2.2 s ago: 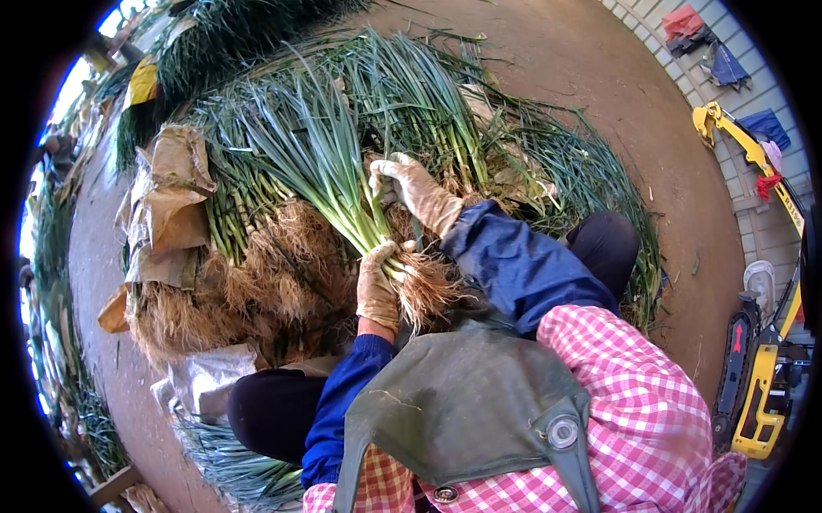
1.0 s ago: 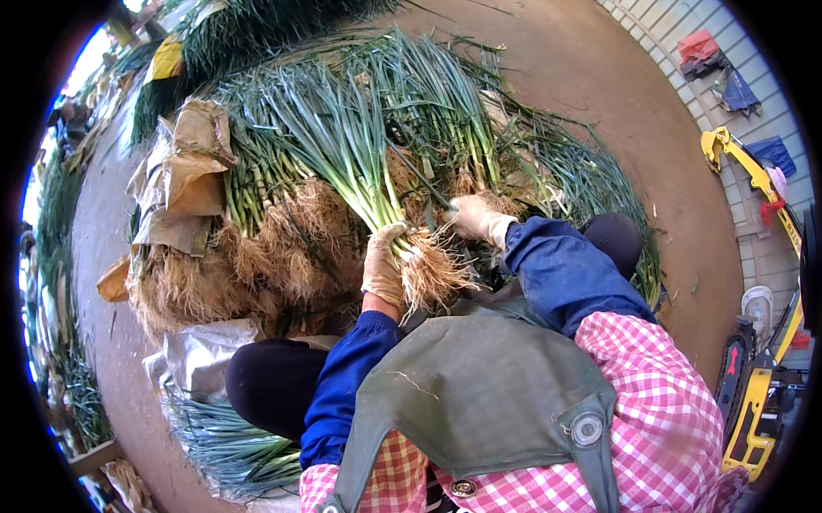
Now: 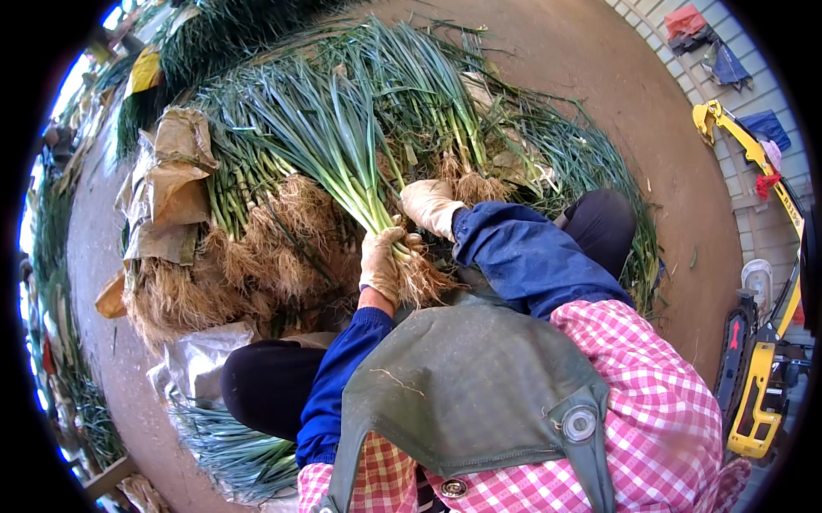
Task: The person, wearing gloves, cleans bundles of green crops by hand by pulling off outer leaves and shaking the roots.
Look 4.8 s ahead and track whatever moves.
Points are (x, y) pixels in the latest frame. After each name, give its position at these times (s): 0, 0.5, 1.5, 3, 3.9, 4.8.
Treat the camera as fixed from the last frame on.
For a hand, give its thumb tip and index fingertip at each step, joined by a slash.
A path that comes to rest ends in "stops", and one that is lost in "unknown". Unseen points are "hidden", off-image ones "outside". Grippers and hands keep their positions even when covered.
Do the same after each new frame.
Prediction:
bunch of green onions: (344, 177) (337, 184) (330, 181) (357, 172) (337, 162) (332, 158)
small bunch of green onions: hidden hidden hidden (453, 114) (455, 126) (421, 114)
left hand: (398, 232)/(399, 221) (379, 226)/(386, 221) (386, 229)/(388, 223) (396, 223)/(407, 209) (388, 219)/(397, 209) (381, 217)/(394, 209)
right hand: (404, 205)/(414, 202) (381, 224)/(378, 231) (567, 135)/(549, 138) (472, 155)/(488, 150) (442, 181)/(453, 168) (410, 145)/(416, 132)

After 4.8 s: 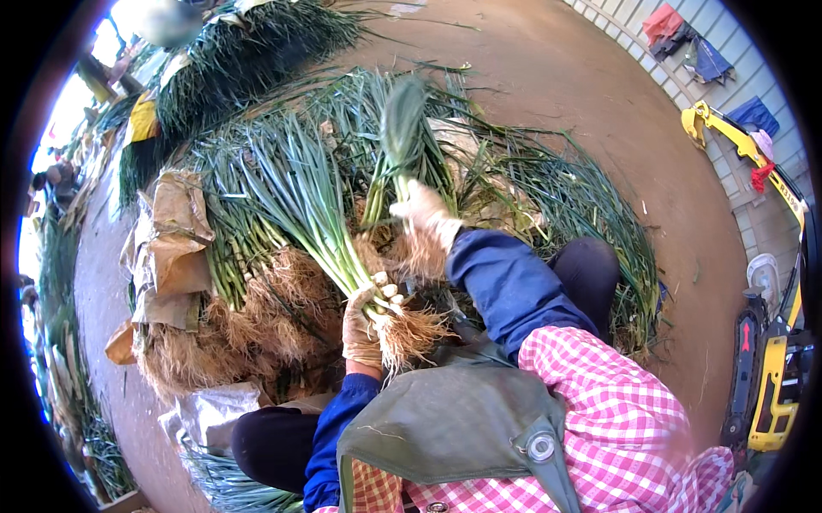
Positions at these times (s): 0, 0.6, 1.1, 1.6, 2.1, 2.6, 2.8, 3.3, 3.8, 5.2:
bunch of green onions: (321, 231) (317, 234) (316, 239) (333, 238) (351, 234) (349, 236) (352, 236) (365, 222) (339, 238) (333, 250)
small bunch of green onions: (408, 173) (408, 176) (404, 183) (393, 219) hidden hidden hidden hidden hidden hidden
left hand: (372, 287)/(385, 277) (369, 287)/(381, 276) (375, 287)/(386, 277) (383, 283)/(392, 275) (388, 286)/(395, 280) (386, 284)/(391, 273) (386, 285)/(391, 274) (395, 277)/(402, 268) (373, 285)/(385, 276) (369, 305)/(373, 299)
right hand: (400, 207)/(405, 191) (383, 232)/(393, 231) (416, 229)/(430, 218) (399, 291)/(398, 281) (403, 286)/(411, 279) (404, 257)/(401, 256) (404, 264)/(406, 263) (405, 260)/(411, 265) (398, 225)/(407, 212) (389, 206)/(373, 220)

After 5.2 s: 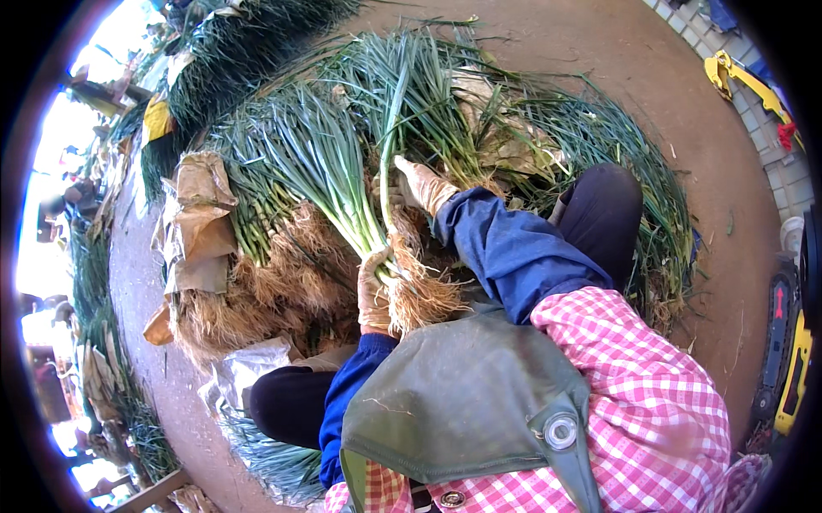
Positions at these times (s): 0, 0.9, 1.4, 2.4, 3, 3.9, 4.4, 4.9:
left hand: (384, 248)/(388, 243) (395, 245)/(405, 239) (403, 248)/(407, 245) (391, 254)/(401, 244) (386, 246)/(397, 235) (371, 240)/(387, 223) (371, 237)/(383, 225) (368, 240)/(379, 230)
right hand: (399, 154)/(384, 169) (390, 172)/(400, 164) (417, 167)/(411, 180) (394, 185)/(404, 196) (381, 179)/(381, 196) (387, 329)/(398, 317) (387, 230)/(397, 236) (387, 213)/(388, 212)

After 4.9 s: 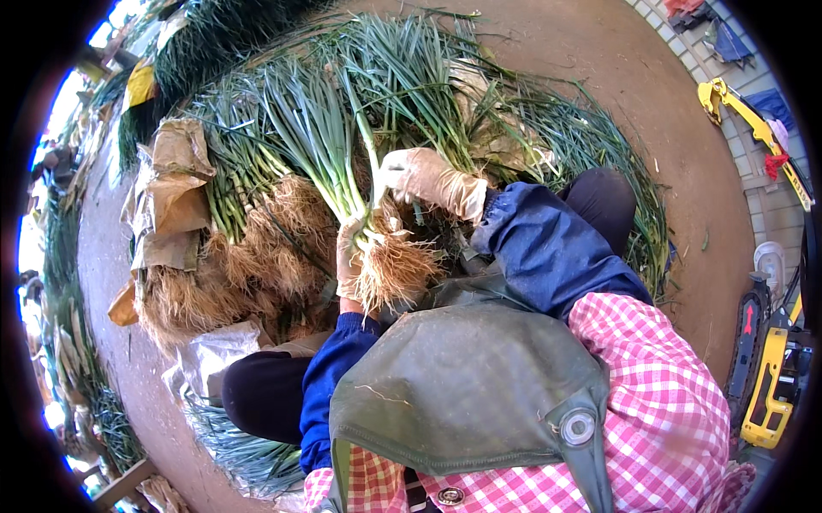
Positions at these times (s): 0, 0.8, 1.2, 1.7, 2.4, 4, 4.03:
bunch of green onions: (337, 173) (339, 174) (335, 175) (337, 164) (336, 168) (352, 198) (346, 204)
left hand: (357, 219)/(369, 210) (371, 218)/(374, 214) (361, 218)/(369, 204) (363, 215)/(372, 205) (357, 213)/(379, 202) (366, 269)/(376, 260) (371, 279)/(379, 268)
right hand: (380, 192)/(381, 192) (388, 211)/(386, 208) (438, 260)/(440, 260) (385, 215)/(389, 223) (427, 137)/(421, 164) (357, 205)/(346, 236) (352, 210)/(338, 238)

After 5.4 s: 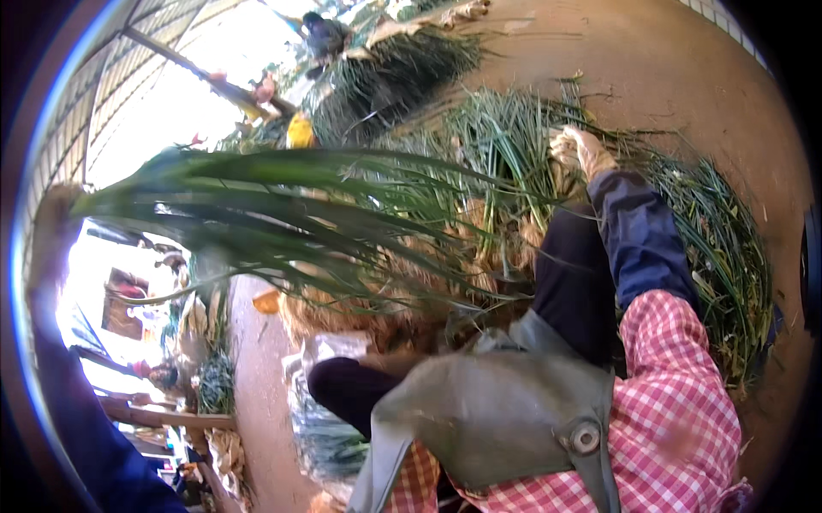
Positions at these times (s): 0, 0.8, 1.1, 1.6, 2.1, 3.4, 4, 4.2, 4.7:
bunch of green onions: (250, 205) (247, 143) (237, 145) (298, 159) (309, 185) (309, 197) (293, 220) (316, 214) (317, 221)
left hand: (78, 208)/(81, 201) (78, 173)/(82, 172) (79, 154)/(81, 157) (169, 119)/(170, 110) (154, 151)/(149, 150) (187, 133)/(201, 127) (210, 106)/(212, 107) (175, 177)/(182, 178) (225, 178)/(223, 160)
right hand: (567, 123)/(564, 131) (531, 99)/(519, 109) (485, 35)/(470, 44) (208, 173)/(228, 165) (209, 195)/(216, 195) (203, 140)/(215, 167) (224, 199)/(229, 179) (258, 182)/(251, 167) (263, 201)/(243, 172)

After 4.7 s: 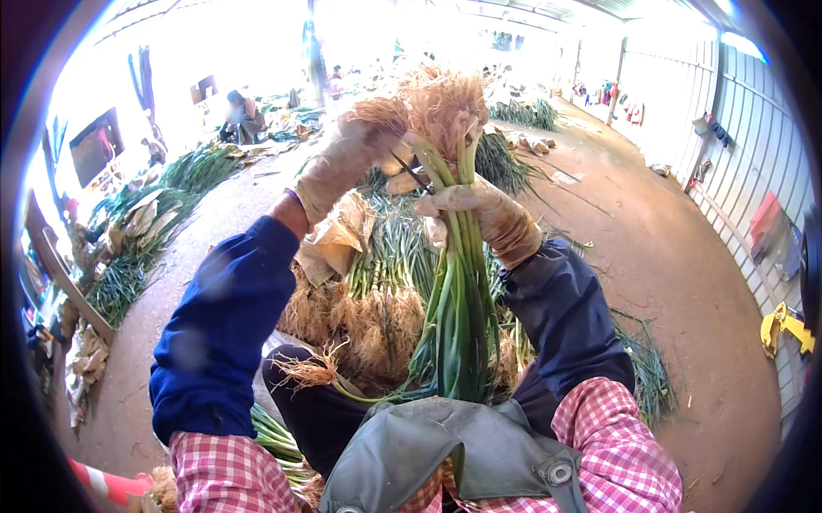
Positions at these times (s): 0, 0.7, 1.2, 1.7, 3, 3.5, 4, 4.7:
bunch of green onions: (462, 244) (474, 254) (457, 266) (427, 269) (431, 262) (419, 264) (398, 274) (320, 171)
single green onion: (366, 398) (366, 398) (366, 359) hidden hidden hidden hidden hidden
left hand: (386, 145)/(395, 131) (367, 270)/(376, 242) (331, 328)/(330, 322) (324, 168)/(343, 156) (352, 333)/(364, 321) (376, 267)/(397, 252) (379, 198)/(392, 179) (200, 124)/(203, 118)
right hand: (453, 200)/(419, 160) (466, 170)/(444, 170) (429, 198)/(406, 202) (407, 226)/(382, 211) (386, 215)/(387, 197) (376, 220)/(374, 207) (370, 233)/(352, 244) (505, 269)/(505, 272)

